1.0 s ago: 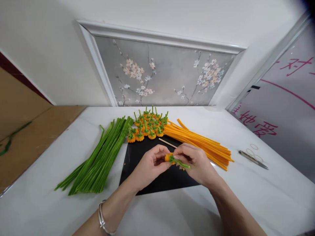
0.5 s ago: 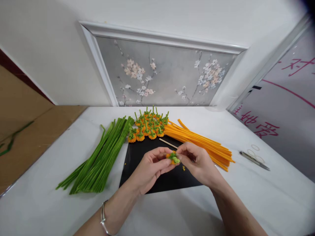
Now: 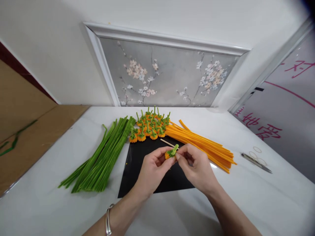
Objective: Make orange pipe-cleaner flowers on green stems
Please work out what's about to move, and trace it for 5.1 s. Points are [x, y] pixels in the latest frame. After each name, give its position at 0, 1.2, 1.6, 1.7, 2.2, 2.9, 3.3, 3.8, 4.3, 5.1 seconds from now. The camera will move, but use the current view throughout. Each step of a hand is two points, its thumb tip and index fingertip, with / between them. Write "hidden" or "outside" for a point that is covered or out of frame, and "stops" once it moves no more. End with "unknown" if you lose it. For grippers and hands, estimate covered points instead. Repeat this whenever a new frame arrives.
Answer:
orange pipe-cleaner flower with green stem: [170, 154] [175, 160] [173, 155] [174, 155] [168, 156] [172, 159] [172, 158] [170, 156] [172, 160] [174, 159]
left hand: [177, 158]/[176, 151] [176, 163]/[174, 162] [180, 162]/[175, 155] [179, 162]/[176, 154] [170, 152]/[173, 152] [175, 159]/[177, 154] [176, 160]/[175, 153] [173, 162]/[173, 147] [173, 164]/[175, 150] [177, 160]/[178, 153]
right hand: [178, 155]/[178, 159] [175, 153]/[179, 160] [183, 149]/[182, 151] [182, 153]/[181, 154] [179, 159]/[169, 161] [179, 154]/[174, 157] [181, 153]/[176, 153] [180, 159]/[175, 148] [182, 158]/[169, 160] [178, 155]/[176, 158]

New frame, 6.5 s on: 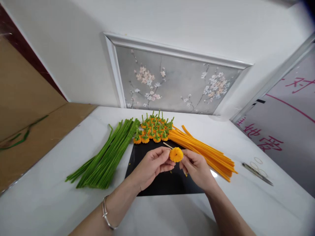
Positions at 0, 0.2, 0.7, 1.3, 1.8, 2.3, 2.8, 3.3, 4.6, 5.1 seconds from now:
left hand: [171, 151]/[174, 154] [174, 156]/[175, 152] [173, 160]/[174, 154] [174, 160]/[176, 158] [175, 157]/[176, 155] [173, 159]/[178, 159] [173, 160]/[177, 158] [173, 160]/[177, 160] [175, 160]/[177, 159] [174, 155]/[175, 147]
right hand: [180, 155]/[174, 157] [179, 157]/[173, 158] [177, 158]/[173, 156] [178, 157]/[176, 158] [179, 157]/[176, 157] [179, 157]/[176, 157] [179, 157]/[176, 158] [178, 158]/[174, 159] [178, 159]/[175, 160] [180, 157]/[178, 148]

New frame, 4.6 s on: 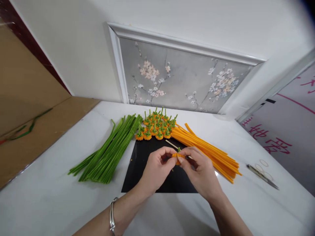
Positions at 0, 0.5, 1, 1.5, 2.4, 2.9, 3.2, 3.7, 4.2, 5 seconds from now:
orange pipe-cleaner flower with green stem: [178, 157] [178, 152] [176, 151] [179, 154] [177, 152] [177, 154] stops
left hand: [178, 158]/[180, 157] [176, 153]/[178, 144] [179, 158]/[179, 144] [181, 157]/[181, 144] [179, 157]/[179, 146] [181, 159]/[184, 152] [182, 161]/[186, 155] [179, 160]/[181, 147] [181, 163]/[180, 149] [176, 153]/[179, 150]
right hand: [180, 158]/[178, 158] [183, 155]/[181, 146] [188, 151]/[185, 149] [185, 150]/[184, 154] [185, 154]/[181, 155] [186, 155]/[181, 157] [188, 158]/[180, 161] [186, 156]/[184, 155] [186, 156]/[182, 154] [183, 154]/[178, 153]

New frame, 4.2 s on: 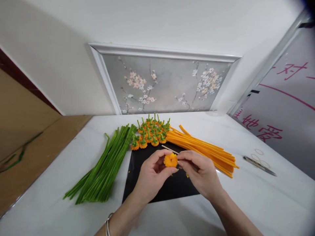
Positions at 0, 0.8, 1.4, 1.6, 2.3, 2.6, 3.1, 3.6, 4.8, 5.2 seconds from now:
orange pipe-cleaner flower with green stem: [171, 161] [172, 161] [174, 158] [174, 159] [168, 156] [168, 155] [167, 157] [165, 156] stops
left hand: [177, 169]/[173, 155] [171, 159]/[174, 156] [170, 157]/[172, 152] [173, 162]/[173, 154] [169, 161]/[168, 153] [167, 156]/[167, 154] [165, 152]/[166, 149] [164, 153]/[164, 151] [164, 155]/[164, 146] [164, 156]/[165, 151]
right hand: [180, 161]/[177, 159] [178, 159]/[174, 158] [176, 165]/[172, 156] [175, 165]/[172, 158] [172, 162]/[172, 147] [169, 157]/[169, 154] [169, 158]/[167, 155] [173, 153]/[169, 151] [171, 162]/[162, 160] [167, 163]/[161, 160]

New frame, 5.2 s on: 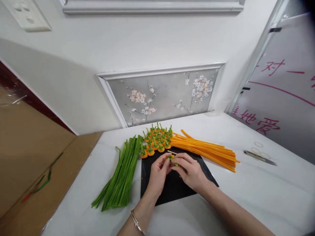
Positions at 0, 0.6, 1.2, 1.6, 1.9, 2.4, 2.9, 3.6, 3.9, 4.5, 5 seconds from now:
orange pipe-cleaner flower with green stem: [171, 159] [173, 160] [173, 160] [178, 163] [177, 161] [175, 160] [175, 159] [177, 160] [176, 158] [176, 161] [176, 161]
left hand: [172, 159]/[172, 154] [173, 160]/[173, 155] [173, 159]/[172, 156] [179, 163]/[177, 162] [176, 160]/[174, 161] [171, 156]/[171, 159] [175, 161]/[174, 158] [177, 162]/[176, 158] [175, 160]/[174, 157] [174, 159]/[173, 159] [174, 159]/[174, 160]
right hand: [175, 165]/[170, 163] [177, 162]/[172, 162] [180, 161]/[175, 156] [179, 158]/[179, 163] [179, 157]/[180, 162] [182, 156]/[179, 155] [180, 161]/[176, 159] [182, 160]/[176, 158] [183, 159]/[177, 155] [183, 160]/[176, 161] [184, 160]/[176, 162]

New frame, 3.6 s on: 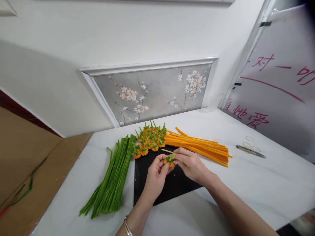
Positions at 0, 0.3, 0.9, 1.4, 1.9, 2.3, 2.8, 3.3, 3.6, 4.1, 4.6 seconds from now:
left hand: [170, 162]/[169, 158] [168, 161]/[167, 157] [167, 160]/[167, 159] [167, 160]/[167, 161] [165, 158]/[165, 159] [165, 159]/[165, 161] [167, 160]/[167, 162] [166, 161]/[168, 161] [168, 165]/[169, 156] [168, 166]/[169, 157] [168, 164]/[163, 154]
right hand: [176, 160]/[169, 159] [176, 159]/[170, 155] [176, 161]/[170, 162] [177, 160]/[170, 163] [177, 160]/[171, 159] [172, 164]/[167, 164] [172, 163]/[167, 163] [178, 155]/[174, 156] [176, 161]/[173, 163] [176, 165]/[172, 166] [177, 160]/[173, 161]

